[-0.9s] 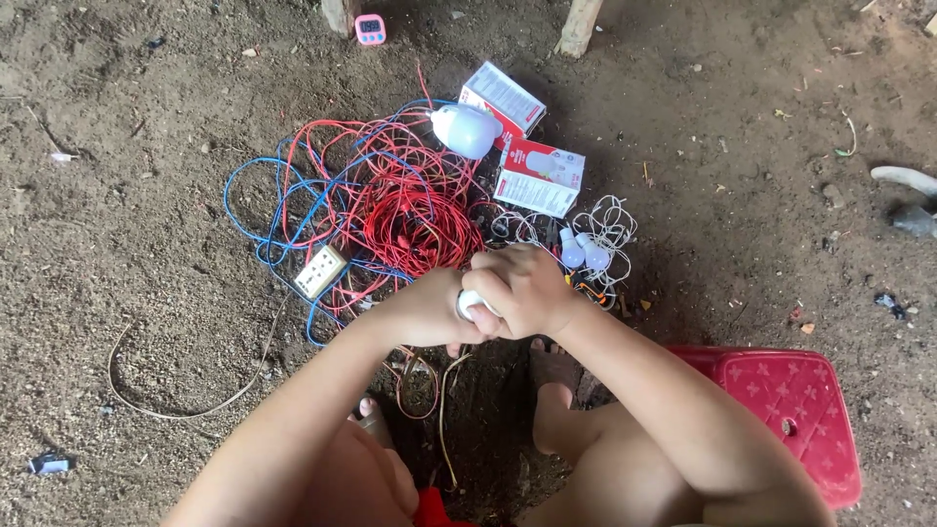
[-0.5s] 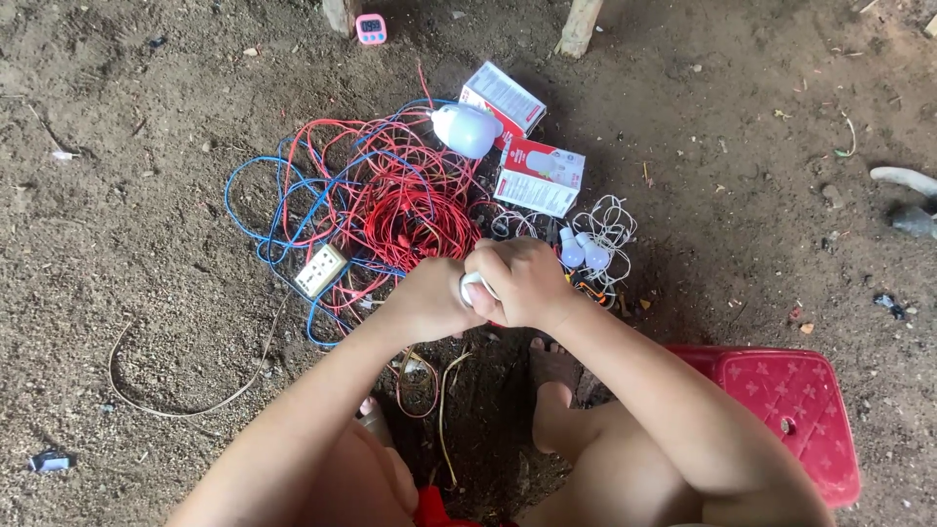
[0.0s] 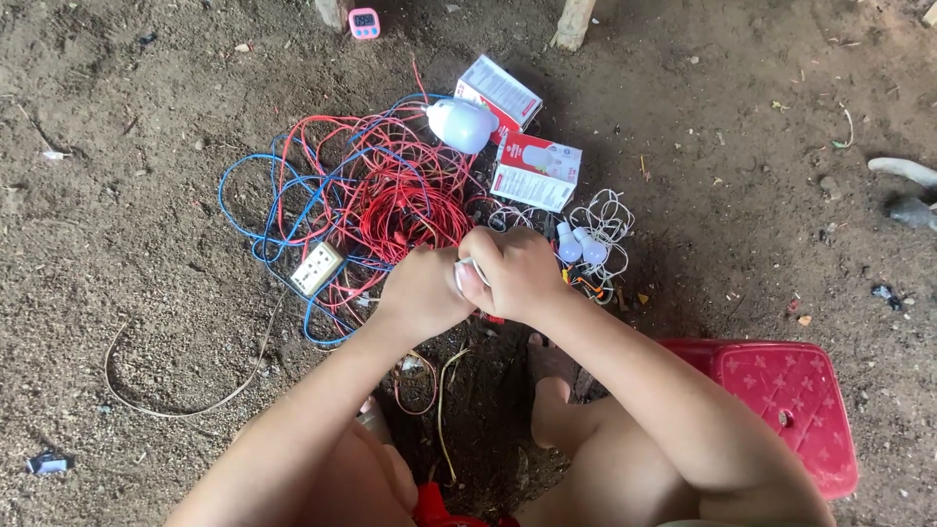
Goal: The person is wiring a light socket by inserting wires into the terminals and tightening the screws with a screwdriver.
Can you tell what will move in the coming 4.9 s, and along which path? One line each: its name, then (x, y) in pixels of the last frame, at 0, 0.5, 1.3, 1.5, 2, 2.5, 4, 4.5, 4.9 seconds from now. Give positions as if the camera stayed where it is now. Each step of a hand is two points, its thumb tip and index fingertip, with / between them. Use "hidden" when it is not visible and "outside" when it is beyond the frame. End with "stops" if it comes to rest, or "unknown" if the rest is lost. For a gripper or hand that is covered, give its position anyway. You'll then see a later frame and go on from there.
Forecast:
white light socket: (466, 275) (466, 313) (468, 282) (473, 253) (468, 250) (467, 263) (477, 260) (477, 267) (475, 269)
left hand: (471, 273)/(454, 293) (484, 349)/(479, 339) (478, 290)/(465, 291) (464, 265)/(454, 266) (467, 238)/(447, 254) (483, 294)/(471, 255) (466, 284)/(471, 244) (477, 299)/(461, 222) (465, 297)/(462, 246)
right hand: (464, 268)/(466, 251) (452, 320)/(457, 294) (462, 277)/(471, 262) (458, 252)/(469, 244) (452, 231)/(471, 242) (461, 222)/(483, 250) (481, 224)/(482, 255) (471, 233)/(472, 259) (468, 230)/(471, 261)

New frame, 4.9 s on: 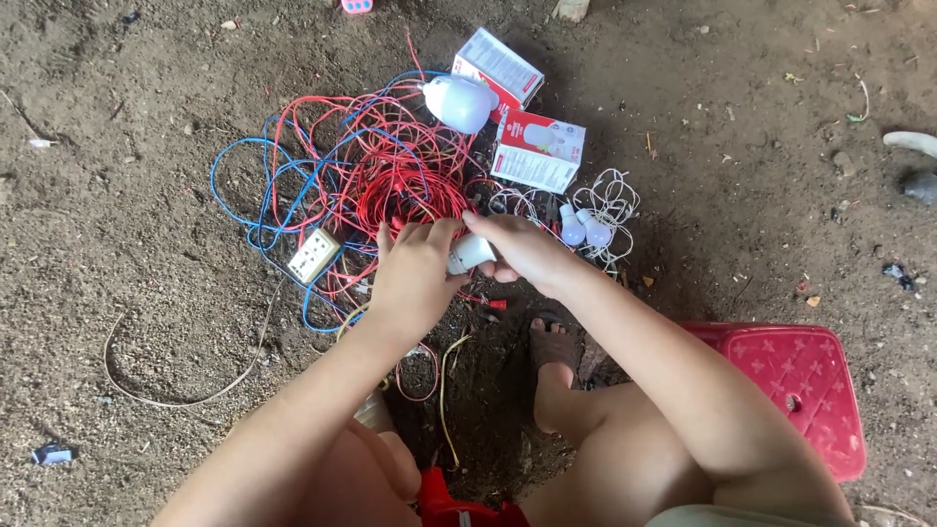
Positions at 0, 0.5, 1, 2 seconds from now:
left hand: (461, 282)/(456, 229) (460, 282)/(458, 248) (464, 273)/(453, 210) (466, 266)/(465, 227)
right hand: (463, 212)/(466, 244) (463, 234)/(469, 245) (468, 211)/(471, 238) (462, 247)/(471, 209)

